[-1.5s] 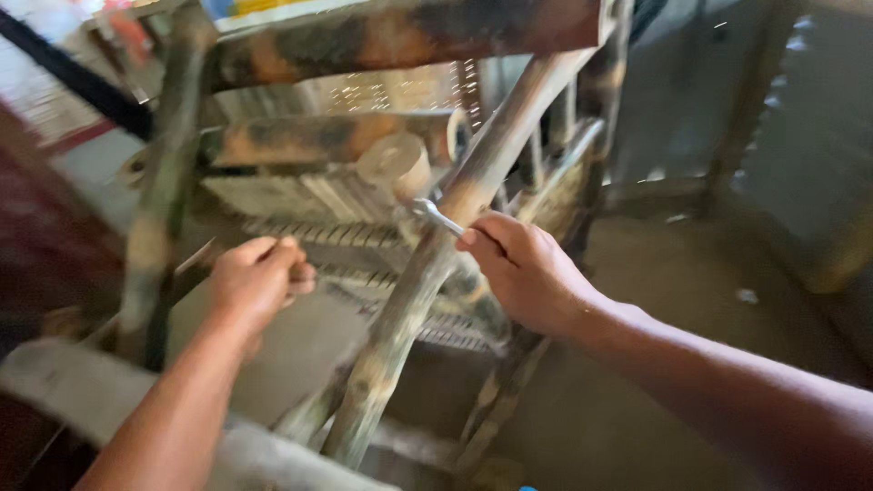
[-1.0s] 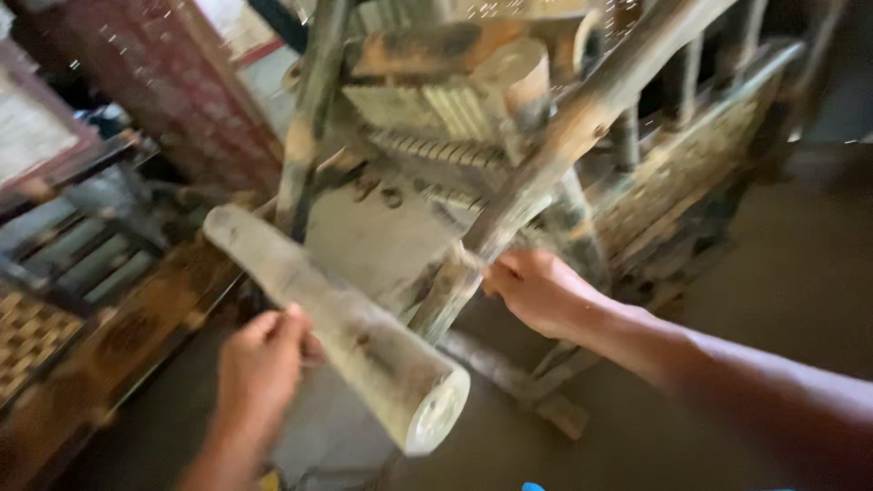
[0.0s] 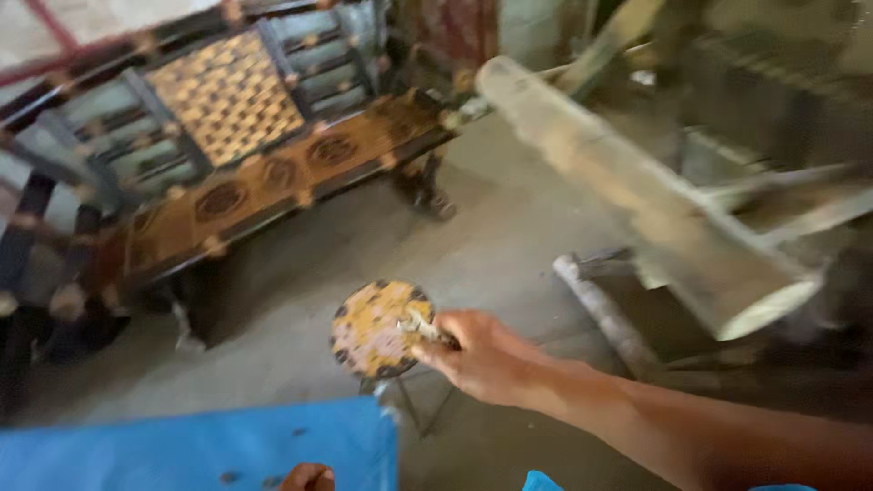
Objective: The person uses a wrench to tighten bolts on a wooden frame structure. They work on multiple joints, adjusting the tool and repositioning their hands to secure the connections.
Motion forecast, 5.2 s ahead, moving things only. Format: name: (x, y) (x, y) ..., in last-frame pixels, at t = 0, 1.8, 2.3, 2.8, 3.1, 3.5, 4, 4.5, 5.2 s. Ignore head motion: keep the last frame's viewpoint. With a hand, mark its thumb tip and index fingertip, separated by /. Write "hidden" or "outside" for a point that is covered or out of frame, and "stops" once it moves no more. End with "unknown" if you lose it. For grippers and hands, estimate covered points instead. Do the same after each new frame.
silver open-end wrench: (428, 330) (487, 368) (631, 303) outside outside outside (826, 237) (824, 246) outside
right hand: (423, 351)/(450, 356) (473, 383)/(493, 396) (603, 310)/(609, 340) outside/(866, 310) outside (863, 272)/(844, 281) (790, 263)/(788, 260) (785, 264)/(784, 265) (819, 257)/(813, 262)

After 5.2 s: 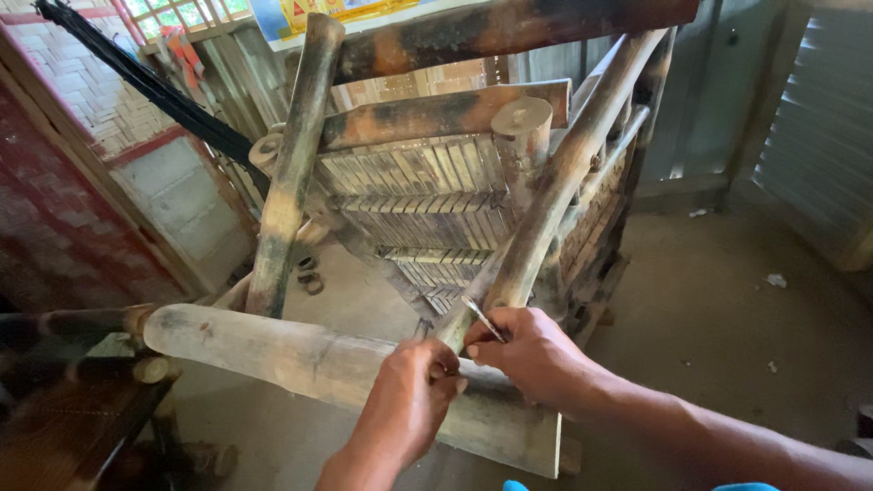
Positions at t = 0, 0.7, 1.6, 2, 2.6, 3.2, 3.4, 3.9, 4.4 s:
silver open-end wrench: (486, 321) (487, 319) (459, 353) (453, 353) stops
left hand: (459, 383)/(453, 368) (457, 384)/(450, 362) (462, 432)/(449, 404) (470, 393)/(427, 326) (471, 429)/(444, 330) stops
right hand: (472, 352)/(474, 351) (472, 349)/(473, 349) (454, 378)/(457, 364) (459, 375)/(463, 357) (461, 372)/(456, 346) (456, 371)/(463, 350) (455, 370)/(457, 350) (454, 368)/(455, 344) (452, 373)/(452, 345)

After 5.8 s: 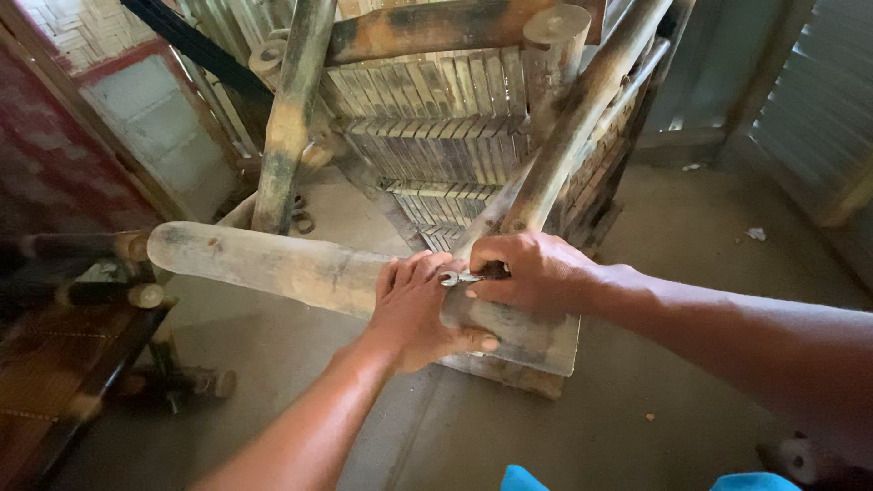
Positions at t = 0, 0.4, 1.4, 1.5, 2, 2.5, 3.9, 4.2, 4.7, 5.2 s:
silver open-end wrench: (467, 277) (471, 281) (523, 280) (534, 299) (541, 312) (543, 300) (546, 294) (548, 292) (544, 291) (524, 308)
small metal nut: hidden hidden hidden hidden (478, 282) (482, 282) hidden hidden hidden (495, 276)
left hand: (490, 354)/(457, 263) (479, 307)/(464, 272) (480, 299)/(472, 287) (479, 298)/(472, 284) (475, 296)/(476, 277) (481, 296)/(475, 283) (500, 283)/(489, 270) (496, 283)/(492, 263) (497, 280)/(490, 270) (495, 283)/(492, 271)
right hand: (477, 298)/(478, 275) (487, 296)/(477, 278) (543, 301)/(542, 288) (541, 308)/(540, 297) (545, 327)/(555, 312) (565, 313)/(559, 308) (565, 308)/(563, 300) (568, 312)/(565, 301) (564, 307)/(562, 297) (526, 320)/(527, 350)

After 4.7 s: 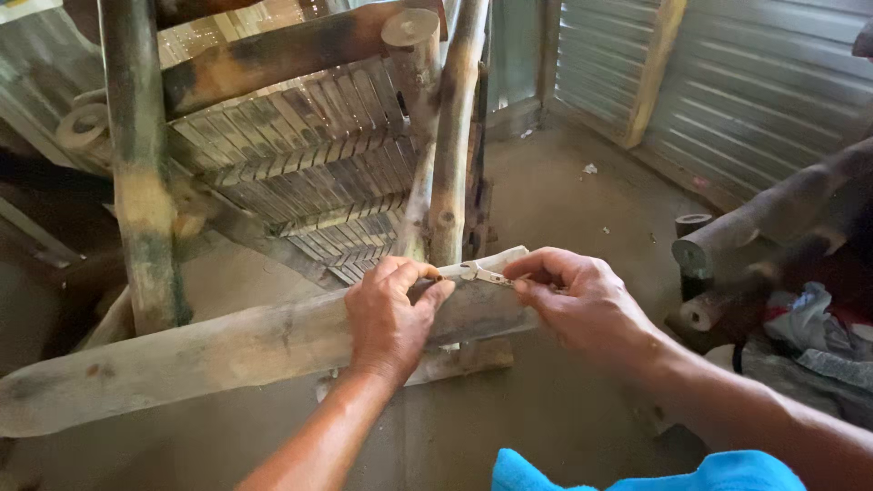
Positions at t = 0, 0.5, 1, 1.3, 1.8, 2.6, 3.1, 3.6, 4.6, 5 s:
silver open-end wrench: (494, 278) (480, 302) (474, 290) (461, 300) (423, 334) (459, 277) (455, 269) (454, 275) (441, 351) (475, 291)
left hand: (446, 285)/(434, 278) (443, 290)/(436, 279) (450, 329)/(411, 272) (445, 318)/(412, 274) (392, 270)/(405, 274) (419, 313)/(423, 280) (420, 312)/(426, 279) (421, 312)/(424, 277) (414, 293)/(420, 287) (420, 305)/(422, 294)
right hand: (519, 286)/(510, 278) (488, 313)/(498, 340) (495, 288)/(500, 311) (471, 308)/(488, 333) (403, 348)/(395, 369) (471, 269)/(491, 291) (464, 257)/(488, 279) (466, 266)/(494, 284) (464, 387)/(482, 392) (493, 287)/(520, 315)

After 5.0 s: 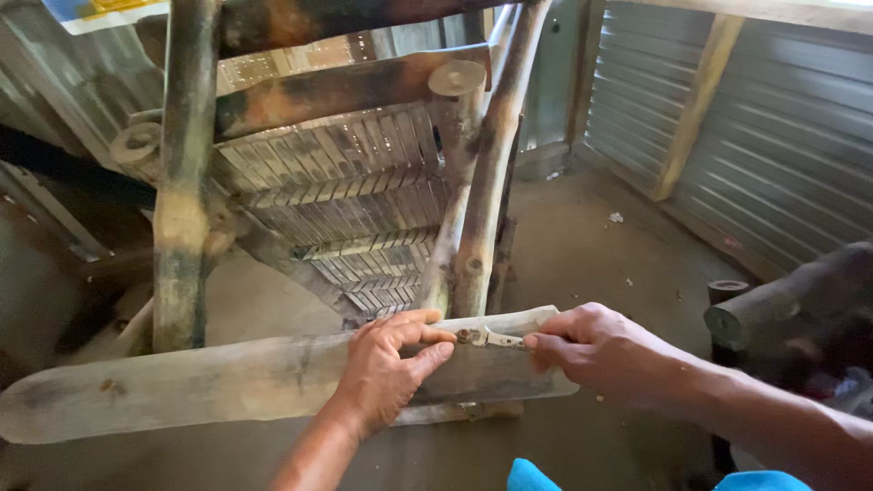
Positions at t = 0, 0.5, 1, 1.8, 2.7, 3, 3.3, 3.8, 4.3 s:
silver open-end wrench: (505, 341) (495, 320) (497, 337) (479, 369) (498, 326) (497, 322) (499, 335) (411, 417) (518, 399)
left hand: (448, 350)/(449, 337) (445, 354)/(452, 328) (446, 350)/(451, 327) (441, 346)/(448, 327) (443, 352)/(450, 330) (442, 354)/(451, 331) (442, 351)/(450, 331) (446, 344)/(449, 330) (464, 342)/(445, 337)
right hand: (524, 339)/(550, 372) (517, 320)/(538, 347) (510, 352)/(536, 380) (489, 417)/(492, 420) (515, 311)/(547, 339) (516, 307)/(548, 337) (518, 328)/(550, 357) (411, 429)/(415, 447) (530, 432)/(554, 446)

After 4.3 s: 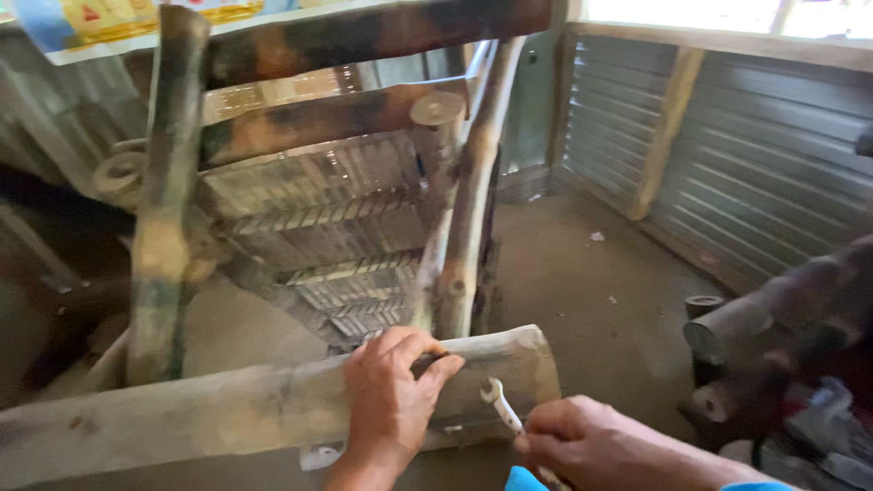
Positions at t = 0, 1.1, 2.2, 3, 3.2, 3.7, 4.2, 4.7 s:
silver open-end wrench: (510, 416) (491, 318) (444, 328) (466, 390) (448, 412) (487, 364) (462, 337) (458, 344)
small metal nut: (450, 356) (450, 356) (437, 365) (444, 369) (443, 373) (446, 365) stops
left hand: (457, 360)/(438, 355) (444, 366)/(422, 335) (450, 378)/(427, 340) (434, 376)/(444, 356) (432, 373)/(443, 354) (432, 371)/(442, 349) (454, 382)/(439, 341) (446, 377)/(440, 341)
right hand: (523, 449)/(547, 463) (506, 295)/(520, 313) (446, 300)/(457, 307) (477, 409)/(499, 423) (449, 437)/(465, 450) (509, 386)/(514, 398) (476, 322)/(483, 325) (470, 330)/(475, 334)

